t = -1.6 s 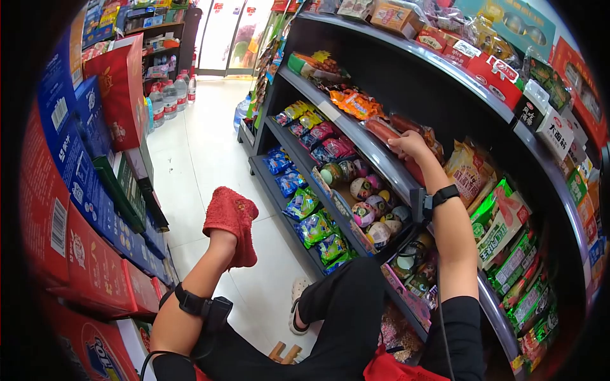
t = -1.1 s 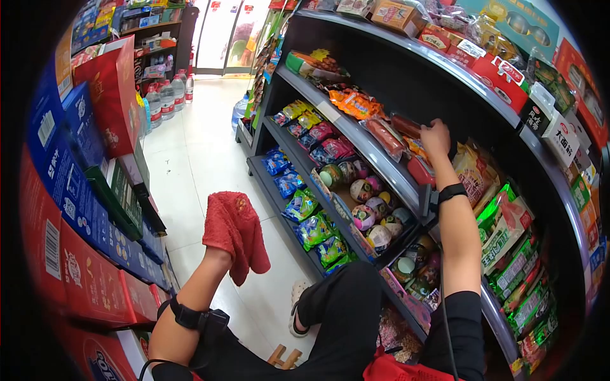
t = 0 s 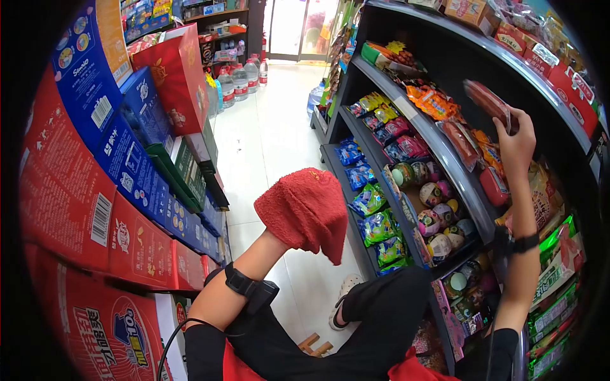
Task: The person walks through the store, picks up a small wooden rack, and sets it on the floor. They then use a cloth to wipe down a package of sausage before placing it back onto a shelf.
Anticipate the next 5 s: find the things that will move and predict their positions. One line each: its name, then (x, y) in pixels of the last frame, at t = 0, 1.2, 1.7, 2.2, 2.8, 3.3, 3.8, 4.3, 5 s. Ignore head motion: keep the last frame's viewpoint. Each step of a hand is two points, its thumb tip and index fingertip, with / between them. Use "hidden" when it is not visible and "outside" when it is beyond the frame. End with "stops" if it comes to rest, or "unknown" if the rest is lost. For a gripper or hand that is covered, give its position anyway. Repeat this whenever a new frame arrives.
red cloth: (305, 211) (300, 205) (298, 207) (313, 215) (288, 205) (291, 204) (323, 216) (311, 234) (298, 224)
wrapped sausage with green label: (490, 104) (321, 203) (318, 219) (326, 238) (325, 233) (332, 236) (349, 225) (349, 221) (342, 229)
left hand: (333, 214)/(335, 185) (298, 189)/(308, 181) (290, 185)/(304, 178) (294, 189)/(319, 192) (289, 192)/(300, 192) (285, 186)/(296, 187) (321, 202)/(331, 195) (325, 211)/(330, 207) (300, 199)/(315, 196)
right hand: (500, 119)/(507, 108) (329, 234)/(338, 224) (320, 251)/(325, 235) (325, 265)/(318, 251) (329, 244)/(322, 245) (329, 249)/(333, 242) (339, 237)/(351, 230) (343, 233)/(355, 215) (333, 243)/(350, 218)

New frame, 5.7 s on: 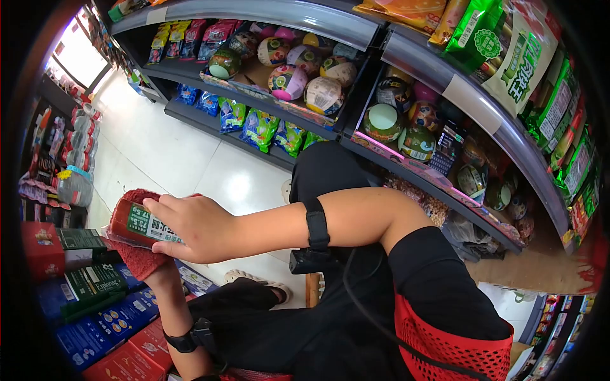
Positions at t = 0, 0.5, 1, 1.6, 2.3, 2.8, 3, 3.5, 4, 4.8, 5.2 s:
red cloth: (141, 250) (154, 247) (159, 244) (152, 237) (181, 246) (178, 205) (191, 200) (191, 225) (203, 237) (200, 242) (210, 240)
wrapped sausage with green label: (151, 226) (151, 205) (154, 193) (154, 225) (151, 218) (151, 246) (155, 232) (153, 229) (166, 228) (165, 233) (170, 230)
left hand: (135, 232)/(126, 214) (138, 215)/(141, 194) (150, 215)/(155, 199) (122, 229)/(133, 202) (144, 226)/(151, 198) (130, 236)/(143, 214) (140, 227)/(150, 208) (135, 211)/(163, 195) (148, 219)/(164, 209) (148, 223)/(162, 217) (150, 220)/(171, 211)
right hand: (162, 252)/(150, 200) (156, 230)/(155, 178) (159, 223)/(166, 172) (166, 253)/(163, 201) (161, 225)/(152, 190) (167, 262)/(140, 228) (169, 252)/(150, 216) (321, 139)/(339, 114) (437, 152)/(453, 151) (434, 164)/(458, 140) (437, 163)/(457, 143)

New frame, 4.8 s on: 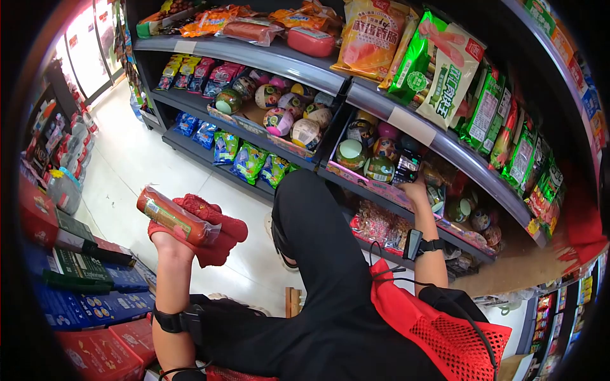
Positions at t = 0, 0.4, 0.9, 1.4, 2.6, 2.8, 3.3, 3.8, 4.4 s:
red cloth: (205, 230) (212, 230) (213, 230) (215, 231) stops
wrapped sausage with green label: (175, 217) (180, 217) (179, 218) (184, 219) stops
left hand: (161, 208)/(178, 202) (164, 206)/(186, 199) (164, 206)/(189, 198) (169, 208)/(190, 199) stops
right hand: (395, 185)/(415, 165) (398, 185)/(414, 168) (398, 191)/(411, 175) (403, 197)/(413, 179) (399, 183)/(410, 172) (400, 186)/(414, 173) (403, 188)/(412, 179) (405, 183)/(412, 178) (412, 183)/(414, 178)

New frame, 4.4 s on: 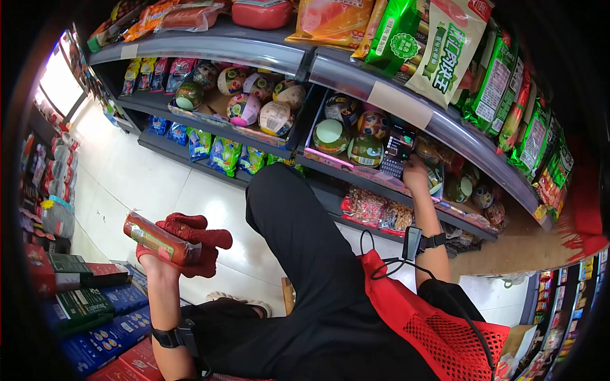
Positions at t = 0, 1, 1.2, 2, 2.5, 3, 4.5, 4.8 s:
red cloth: (192, 245) (162, 265) (148, 266) (143, 256) (143, 259) (142, 268) (136, 261) (136, 263)
wrapped sausage with green label: (159, 239) (135, 241) (135, 244) (150, 242) (150, 249) (146, 255) (143, 252) (142, 252)
left hand: (144, 232)/(162, 220) (116, 232)/(130, 221) (112, 236)/(129, 228) (128, 230)/(152, 227) (128, 236)/(146, 228) (123, 242)/(135, 230) stops
right hand: (405, 162)/(408, 156) (135, 250)/(148, 231) (138, 251)/(146, 235) (152, 234)/(158, 234) (140, 238)/(152, 241) (150, 242)/(152, 238) (155, 260)/(152, 245) (153, 259)/(150, 246)

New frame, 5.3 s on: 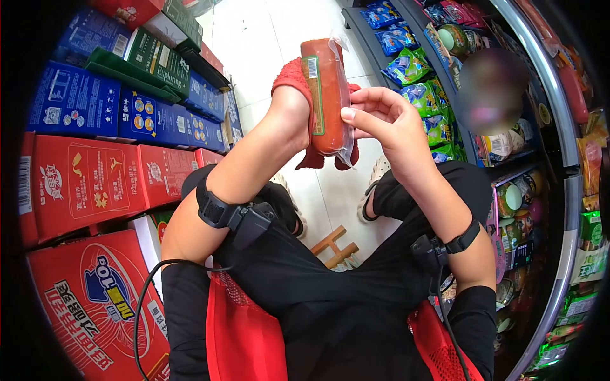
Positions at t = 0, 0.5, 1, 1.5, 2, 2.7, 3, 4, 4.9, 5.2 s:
red cloth: (294, 93) (299, 89) (316, 97) (328, 102) (332, 106) (349, 136) (347, 159) (356, 126) (363, 126) (342, 108)
wrapped sausage with green label: (325, 97) (332, 99) (347, 105) (364, 104) (374, 108) (350, 132) (336, 140) (396, 118) (398, 119) (374, 96)
left hand: (312, 59)/(346, 75) (319, 59)/(349, 72) (344, 72)/(365, 86) (382, 107)/(369, 66) (389, 132)/(380, 72) (334, 70)/(354, 66) (326, 67)/(343, 67) (393, 118)/(399, 82) (395, 103)/(384, 83) (373, 83)/(365, 60)
right hand: (346, 111)/(351, 98) (354, 97)/(355, 104) (372, 77)/(365, 106) (398, 68)/(374, 92) (408, 78)/(383, 73) (383, 85)/(379, 75) (392, 101)/(390, 63) (420, 80)/(420, 72) (393, 83)/(409, 71) (368, 107)/(405, 63)

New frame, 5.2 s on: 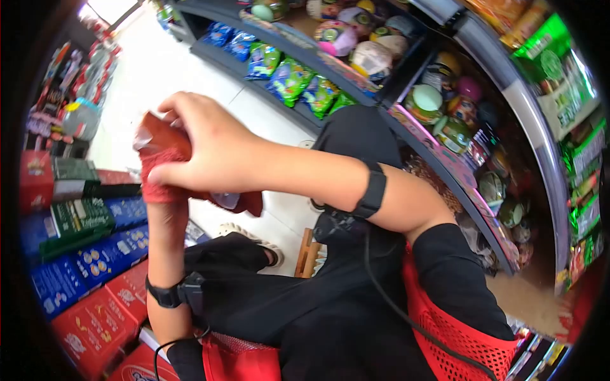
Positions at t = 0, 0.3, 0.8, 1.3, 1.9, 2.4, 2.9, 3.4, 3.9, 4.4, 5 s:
red cloth: (172, 176) (161, 173) (165, 173) (171, 178) (166, 174) (158, 170) (159, 165) (157, 166) (149, 171) (131, 184) (123, 187)
wrapped sausage with green label: (176, 152) (168, 146) (176, 146) (174, 146) (176, 143) (170, 149) (161, 153) (155, 157) (143, 156) (131, 162) (128, 156)
left hand: (168, 144)/(169, 119) (162, 157)/(156, 127) (153, 153)/(157, 124) (144, 155)/(156, 125) (138, 153)/(149, 131) (138, 156)/(147, 128) (138, 153)/(146, 130) (128, 161)/(137, 142) (124, 153)/(136, 132) (112, 175)/(127, 129) (105, 187)/(128, 119)
right hand: (162, 177)/(168, 110) (184, 176)/(164, 113) (191, 173)/(174, 110) (195, 174)/(189, 127) (198, 167)/(201, 146) (190, 167)/(193, 146) (194, 180)/(199, 143) (188, 171)/(188, 159) (175, 185)/(179, 142) (175, 206)/(173, 141) (179, 189)/(170, 136)

